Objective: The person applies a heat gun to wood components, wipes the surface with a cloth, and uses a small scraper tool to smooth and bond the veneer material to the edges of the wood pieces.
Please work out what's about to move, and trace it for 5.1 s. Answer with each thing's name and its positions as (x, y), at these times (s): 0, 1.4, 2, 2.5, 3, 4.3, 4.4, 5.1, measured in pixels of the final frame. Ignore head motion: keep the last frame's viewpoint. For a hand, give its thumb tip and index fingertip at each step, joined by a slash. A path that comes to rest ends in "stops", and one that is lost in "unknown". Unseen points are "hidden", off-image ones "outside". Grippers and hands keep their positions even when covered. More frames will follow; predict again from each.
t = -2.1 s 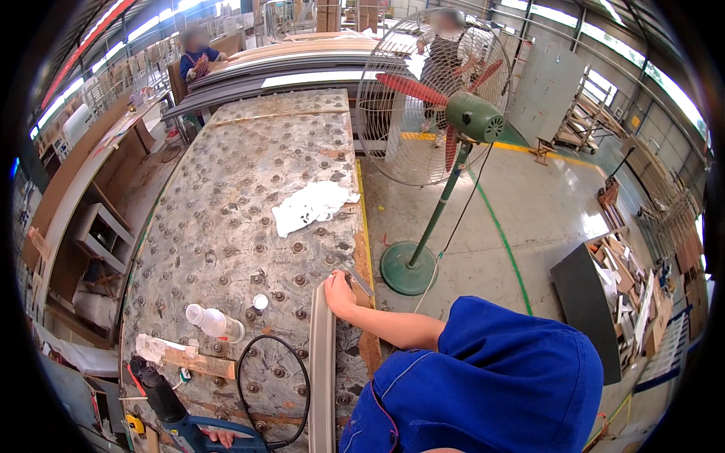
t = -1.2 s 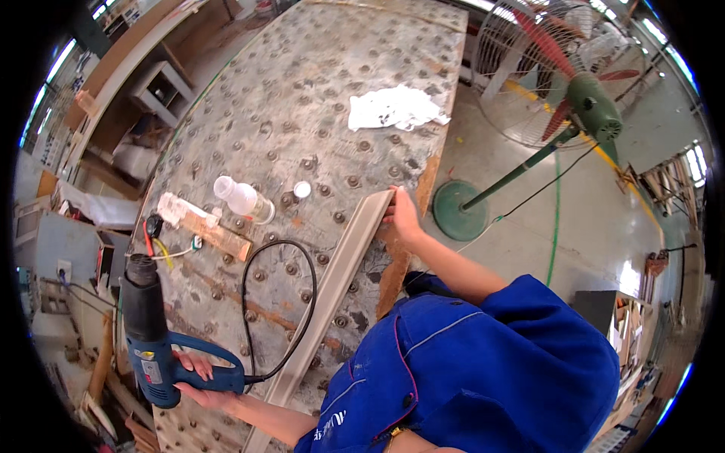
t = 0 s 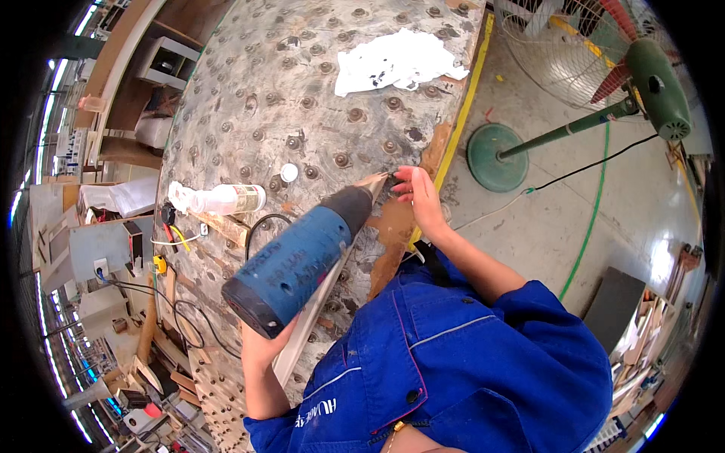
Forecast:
blue heat gun: (297, 260) (150, 348) (164, 308) (183, 304) (187, 311) (213, 290) (214, 289) (209, 296)
long veneered wood strip: (314, 311) (312, 289) (318, 284) (314, 290) (314, 289) (319, 275) stops
left hand: (288, 303)/(280, 293) (172, 357)/(171, 333) (204, 322)/(200, 315) (213, 322)/(206, 318) (220, 326)/(209, 322) (233, 301)/(214, 302) (234, 299)/(214, 301) (336, 281)/(312, 261)
right hand: (416, 170)/(401, 169) (372, 177)/(394, 165) (385, 166)/(398, 159) (389, 162)/(396, 163) (395, 164)/(400, 160) stops

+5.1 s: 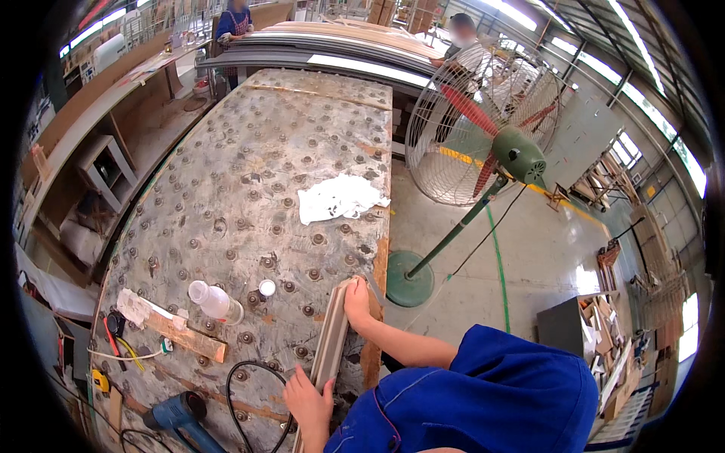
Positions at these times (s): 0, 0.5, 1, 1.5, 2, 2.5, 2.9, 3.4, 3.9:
long veneered wood strip: (325, 360) (330, 357) (317, 350) (312, 352) (316, 351) stops
left hand: (327, 382)/(299, 368) (343, 387)/(313, 380) (321, 392)/(297, 386) (321, 399)/(292, 387) (323, 398)/(298, 397) (324, 395)/(297, 391) (324, 396)/(293, 384) (328, 392)/(302, 393) (324, 392)/(302, 393)
right hand: (353, 280)/(352, 276) (356, 281)/(354, 275) (345, 276)/(338, 269) (341, 278)/(334, 282) (344, 276)/(333, 278) (343, 277)/(331, 280) (343, 276)/(331, 278) (345, 279)/(333, 275) (341, 279)/(329, 280)

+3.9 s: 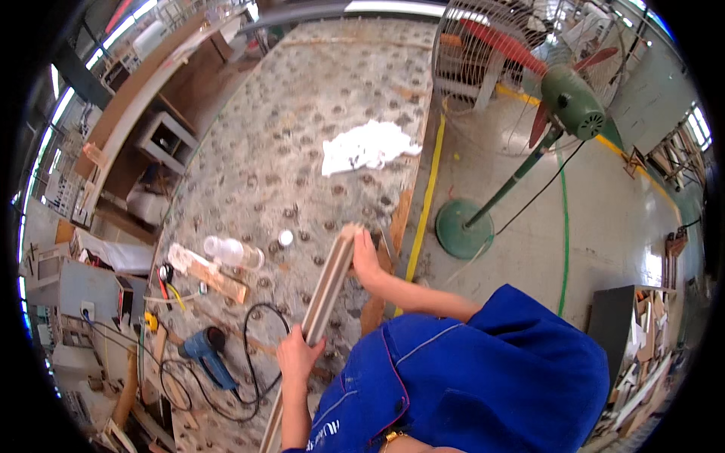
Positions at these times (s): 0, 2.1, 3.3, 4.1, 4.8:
long veneered wood strip: (321, 308) (350, 264) (355, 273) stops
thin metal scraper blade: (389, 245) (382, 244) (362, 234) (357, 237) (354, 243)
left hand: (323, 342)/(301, 339) (344, 276)/(345, 252) (362, 286)/(342, 264) stops
right hand: (355, 233)/(349, 232) (390, 260)/(398, 256) (374, 246)/(376, 239) (371, 250)/(372, 243) (368, 251)/(368, 244)

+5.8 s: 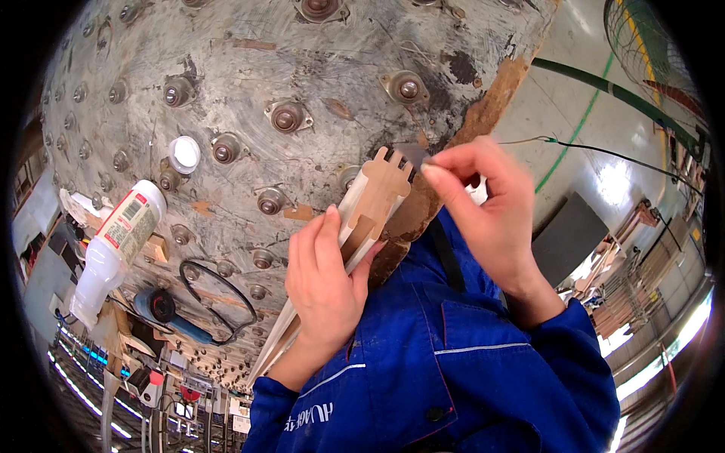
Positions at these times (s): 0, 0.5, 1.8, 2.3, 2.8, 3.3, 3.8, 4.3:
long veneered wood strip: (361, 223) (359, 224) (356, 222) (347, 214) (359, 215) stops
thin metal scraper blade: (412, 155) (391, 179) (402, 158) (410, 156) (429, 167) stops
left hand: (372, 245)/(332, 208) (372, 243)/(331, 206) (368, 244)/(329, 208) (358, 244)/(323, 216) (363, 246)/(337, 215) (370, 239)/(342, 212) (367, 237)/(340, 211) (362, 224)/(332, 205)
right hand: (428, 176)/(437, 168) (408, 199)/(416, 193) (416, 183)/(426, 179) (433, 176)/(437, 161) (442, 213)/(405, 201) (433, 210)/(410, 184) (431, 204)/(396, 190) (522, 181)/(513, 165)

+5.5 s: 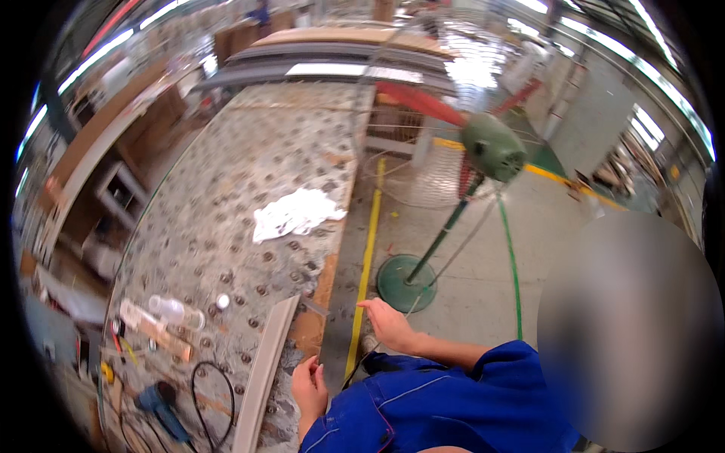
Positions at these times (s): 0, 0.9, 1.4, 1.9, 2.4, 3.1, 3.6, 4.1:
left hand: (320, 370)/(316, 362) (406, 392)/(404, 390) (521, 353)/(520, 349) (532, 316)/(530, 313) (524, 301)/(518, 305) (525, 347)/(521, 342) (499, 416)/(491, 418) outside
right hand: (369, 317)/(360, 308) (465, 378)/(465, 370) (540, 364)/(539, 360) (557, 325)/(554, 323) (558, 296)/(553, 295) (550, 298)/(549, 295) (513, 346)/(505, 343) (457, 387)/(449, 383)

